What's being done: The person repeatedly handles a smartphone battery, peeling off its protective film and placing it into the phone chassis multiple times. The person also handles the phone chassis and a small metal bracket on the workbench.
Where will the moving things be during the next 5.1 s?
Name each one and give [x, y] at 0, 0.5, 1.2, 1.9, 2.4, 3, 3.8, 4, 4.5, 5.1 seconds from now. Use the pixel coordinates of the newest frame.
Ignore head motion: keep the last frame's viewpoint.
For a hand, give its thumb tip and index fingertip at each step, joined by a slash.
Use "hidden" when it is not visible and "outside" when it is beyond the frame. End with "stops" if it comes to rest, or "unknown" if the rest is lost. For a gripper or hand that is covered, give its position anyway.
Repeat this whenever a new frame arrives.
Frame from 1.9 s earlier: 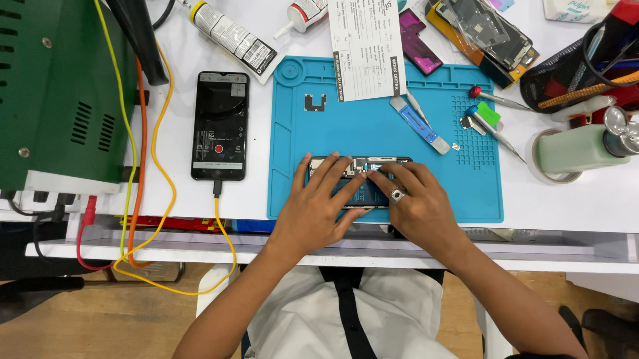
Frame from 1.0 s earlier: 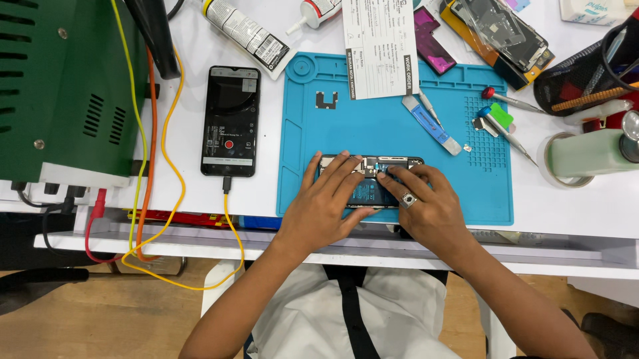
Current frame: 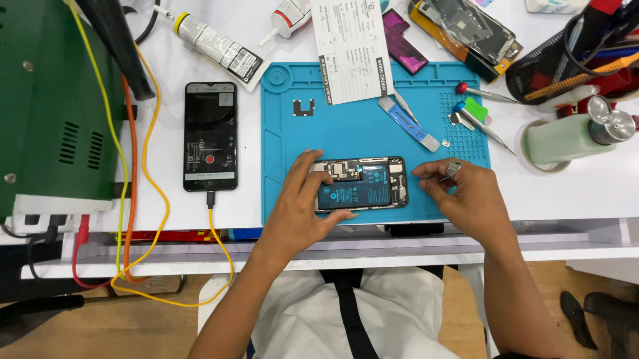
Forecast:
black L-shaped phone battery with blue film: [359, 192] [359, 192] [359, 192] [360, 196] [368, 196] [376, 181] [386, 199] [402, 198] [438, 195] [387, 211]
open smartphone chassis: [356, 184] [356, 184] [356, 184] [361, 188] [365, 190] [378, 186] [365, 187] [370, 187] [375, 189] [375, 189]
left hand: [353, 213]/[331, 183] [359, 213]/[343, 183] [357, 213]/[335, 178] [346, 213]/[333, 184] [369, 219]/[350, 190] [390, 212]/[373, 149] [355, 213]/[342, 157] [352, 218]/[342, 160] [356, 219]/[346, 172] [369, 210]/[365, 202]
right hand: [424, 183]/[419, 172] [419, 187]/[412, 179] [413, 188]/[409, 175] [388, 194]/[388, 173] [388, 195]/[391, 178] [402, 190]/[359, 197] [362, 208]/[361, 194] [398, 180]/[388, 178] [493, 177]/[499, 171] [420, 215]/[430, 178]

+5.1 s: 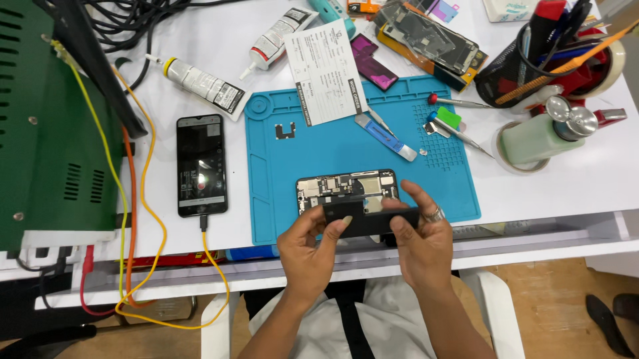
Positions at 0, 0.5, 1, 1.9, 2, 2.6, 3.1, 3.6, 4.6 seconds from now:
black L-shaped phone battery with blue film: [370, 220] [371, 231] [359, 210] [360, 210] [358, 208] [357, 213] [354, 212] [351, 215] [321, 197]
left hand: [344, 219]/[340, 212] [348, 235]/[325, 188] [340, 231]/[325, 206] [335, 235]/[318, 218] [335, 234]/[317, 218] [333, 242]/[315, 227] [331, 241]/[313, 226] [325, 238]/[308, 223] [321, 215]/[296, 185]
right hand: [397, 221]/[406, 185] [407, 227]/[401, 240] [366, 226]/[377, 200] [366, 228]/[395, 186] [367, 231]/[386, 197] [363, 234]/[366, 234] [360, 240]/[364, 228] [356, 242]/[359, 234] [354, 234]/[358, 177]

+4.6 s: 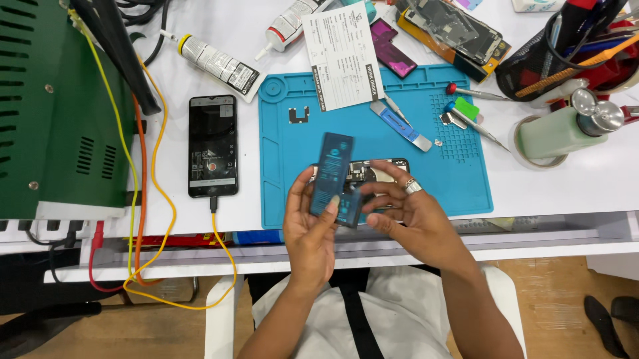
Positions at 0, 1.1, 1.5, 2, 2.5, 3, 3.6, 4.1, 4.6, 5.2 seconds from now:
black L-shaped phone battery with blue film: [334, 182] [375, 205] [371, 190] [370, 190] [372, 189] [378, 193] [390, 244] [387, 263] [391, 201] [400, 203]
left hand: [334, 200]/[309, 169] [343, 215]/[365, 196] [351, 210]/[356, 179] [357, 210]/[358, 188] [359, 209]/[359, 180] [367, 169]/[373, 158] [381, 221]/[392, 206] [368, 243]/[379, 231] [367, 215]/[362, 201] [385, 241]/[378, 216]
right hand: [366, 221]/[372, 163] [386, 227]/[397, 163] [374, 208]/[392, 156] [380, 207]/[387, 156] [378, 207]/[386, 154] [380, 211]/[397, 157] [413, 264]/[394, 188] [410, 268]/[378, 193] [408, 221]/[427, 209] [398, 215]/[395, 211]

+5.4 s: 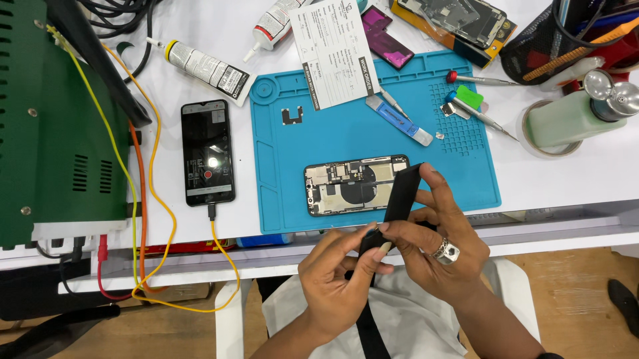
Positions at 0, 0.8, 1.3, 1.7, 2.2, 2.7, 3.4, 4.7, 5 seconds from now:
black L-shaped phone battery with blue film: [395, 209] [394, 214] [397, 214] [396, 215] [398, 218] [400, 276] [362, 192] stops
left hand: [379, 250]/[372, 224] [376, 256]/[368, 233] [373, 254]/[363, 230] [377, 259]/[368, 236] [375, 263]/[365, 239] [373, 254]/[377, 250] [347, 210]/[340, 183] [346, 208]/[340, 194] [345, 208]/[340, 195]
right hand: [391, 227]/[387, 223] [393, 224]/[387, 233] [390, 233]/[396, 226] [396, 227]/[384, 234] [399, 230]/[393, 240] [435, 233]/[403, 205] [372, 203]/[379, 156] [387, 209]/[380, 162] [391, 208]/[393, 164]

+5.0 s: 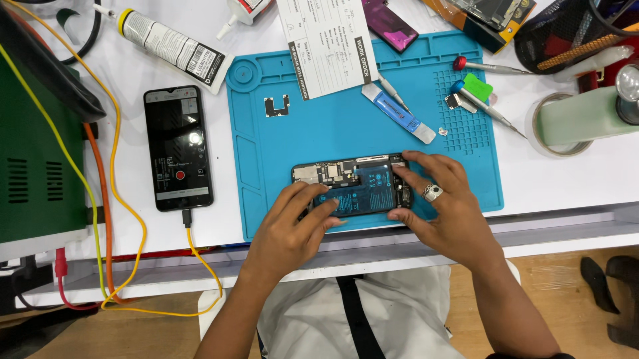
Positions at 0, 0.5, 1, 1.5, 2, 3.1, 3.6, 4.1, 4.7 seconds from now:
black L-shaped phone battery with blue film: [358, 195] [361, 198] [364, 196] [364, 211] [370, 312] [371, 316] [373, 267] [367, 195] [364, 196]
left hand: [340, 217]/[334, 204] [339, 214]/[341, 202] [344, 215]/[342, 198] [330, 223]/[336, 200] [382, 318]/[377, 276] [381, 321]/[375, 275] [395, 306]/[365, 228] [356, 217]/[361, 202] [356, 215]/[361, 203]
right hand: [390, 215]/[393, 167] [390, 211]/[403, 178] [405, 200]/[408, 184] [390, 219]/[404, 206] [407, 305]/[409, 299] [406, 310]/[405, 302] [407, 263]/[415, 210] [396, 223]/[416, 186] [387, 215]/[397, 161]

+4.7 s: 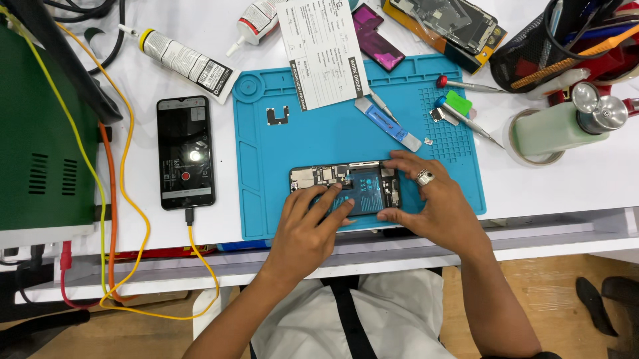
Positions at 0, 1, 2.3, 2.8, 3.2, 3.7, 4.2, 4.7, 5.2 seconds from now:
left hand: [348, 214]/[353, 202] [343, 209]/[350, 203] [339, 213]/[346, 200] [337, 207]/[347, 196] [338, 204]/[348, 187] [337, 204]/[347, 193] [334, 205]/[347, 197] [350, 226]/[346, 195] [342, 215]/[339, 175]
right hand: [377, 214]/[386, 164] [380, 218]/[386, 170] [378, 203]/[385, 173] [382, 201]/[387, 171] [391, 192]/[391, 173] [392, 190]/[391, 190] [395, 194]/[385, 193] [378, 197]/[381, 179] [359, 204]/[356, 170]

